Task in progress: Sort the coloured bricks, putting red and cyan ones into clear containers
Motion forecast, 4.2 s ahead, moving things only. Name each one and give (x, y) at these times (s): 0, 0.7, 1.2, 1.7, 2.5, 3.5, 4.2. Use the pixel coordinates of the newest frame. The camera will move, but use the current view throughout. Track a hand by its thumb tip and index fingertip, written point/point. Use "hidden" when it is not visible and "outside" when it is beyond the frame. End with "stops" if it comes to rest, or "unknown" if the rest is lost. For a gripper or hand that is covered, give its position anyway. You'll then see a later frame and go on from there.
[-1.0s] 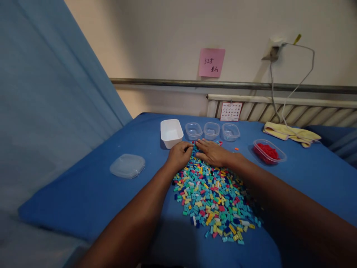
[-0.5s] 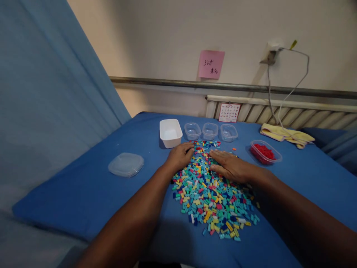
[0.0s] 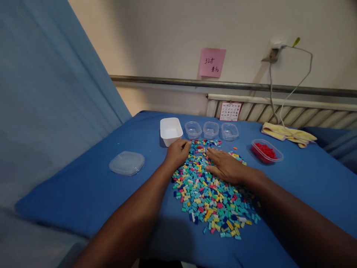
left hand: (190, 142)/(191, 148) (180, 133)/(186, 146) unknown
right hand: (204, 168)/(204, 152) (210, 170)/(206, 166) (187, 151)/(187, 151) (191, 148)/(190, 149) (208, 143)/(203, 142) (202, 150)/(200, 150) unknown

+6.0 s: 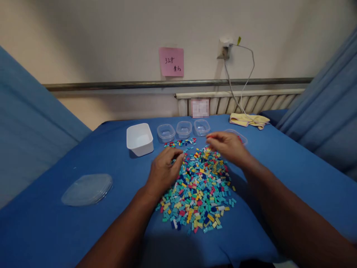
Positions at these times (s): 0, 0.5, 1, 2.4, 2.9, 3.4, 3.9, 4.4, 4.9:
left hand: (182, 155)/(183, 156) (161, 147)/(161, 149) (161, 148)/(161, 150) (163, 150)/(165, 152) stops
right hand: (209, 141)/(207, 140) (238, 134)/(235, 132) (233, 143)/(232, 141) (201, 141)/(195, 140) (181, 142)/(178, 142) (188, 144)/(184, 143) (191, 147)/(187, 147) (190, 147)/(185, 147) (214, 134)/(209, 132)

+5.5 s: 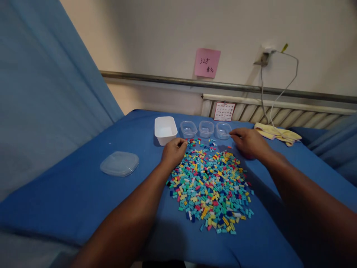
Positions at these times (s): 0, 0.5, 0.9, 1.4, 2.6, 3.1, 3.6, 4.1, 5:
right hand: (232, 136)/(228, 135) (200, 143)/(196, 142) (196, 141)/(191, 140) (195, 141)/(191, 139) (199, 148)/(195, 149) (195, 148)/(195, 149) (256, 144)/(252, 145) (258, 152)/(252, 149) (237, 164)/(240, 173)

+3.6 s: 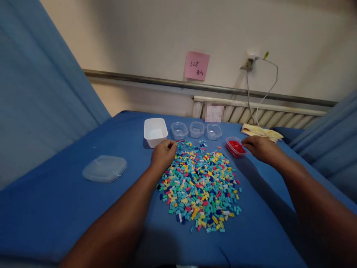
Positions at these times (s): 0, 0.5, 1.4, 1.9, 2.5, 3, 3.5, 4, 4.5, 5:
small red brick: hidden hidden hidden hidden (217, 152) (223, 160) (224, 163) (224, 163) (225, 165) hidden
left hand: (176, 145)/(177, 147) (176, 145)/(178, 146) (176, 144)/(181, 142) (181, 145)/(185, 145) (221, 152)/(213, 149) (226, 163)/(222, 159) (226, 165)/(224, 162) (226, 166)/(223, 160) (224, 165)/(227, 165) (205, 146)/(207, 144)
right hand: (244, 144)/(241, 146) (245, 152)/(241, 150) (227, 164)/(229, 173) (226, 164)/(230, 173) (224, 168)/(222, 154) (226, 166)/(222, 163) (224, 167)/(224, 166) (225, 164)/(224, 167) (225, 167)/(222, 168) (247, 149)/(245, 149)

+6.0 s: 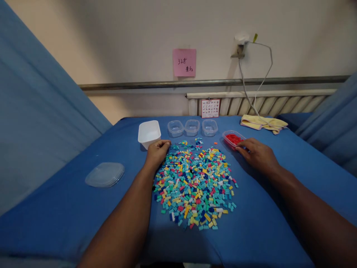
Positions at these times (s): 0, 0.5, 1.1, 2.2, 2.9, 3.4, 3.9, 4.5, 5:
pile of small coloured bricks: (195, 183) (195, 183) (195, 183) (195, 183) (195, 183) (197, 184) (194, 170) (194, 172) (193, 165)
clear container of red bricks: (234, 141) (260, 136) (260, 138) (260, 135) (263, 138) stops
left hand: (170, 143)/(171, 143) (171, 144)/(172, 144) (171, 145)/(173, 145) (171, 144)/(172, 144) (169, 140)/(171, 144) (181, 215)/(172, 175) (194, 179)/(189, 158) (194, 227)/(196, 182) (195, 175)/(191, 154)
right hand: (238, 148)/(237, 146) (262, 139)/(261, 137) (202, 155)/(195, 156) (267, 133)/(265, 131) (226, 159)/(222, 147) (224, 212)/(216, 175) (194, 180)/(192, 161) (208, 226)/(194, 186) (190, 175)/(187, 157)

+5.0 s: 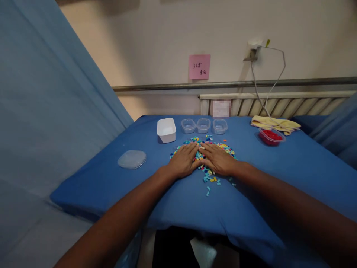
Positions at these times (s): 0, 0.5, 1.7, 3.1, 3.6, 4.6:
empty clear container: (220, 127) (220, 127) (242, 138) (249, 139) stops
left hand: (204, 164)/(201, 147) (202, 186)/(205, 162) (183, 146)/(185, 145) (210, 181)/(209, 161) (194, 146)/(196, 150) (172, 130)/(173, 142)
right hand: (200, 164)/(197, 150) (215, 176)/(206, 159) (248, 147)/(244, 145) (205, 168)/(204, 153) (232, 147)/(225, 144) (237, 153)/(235, 153)

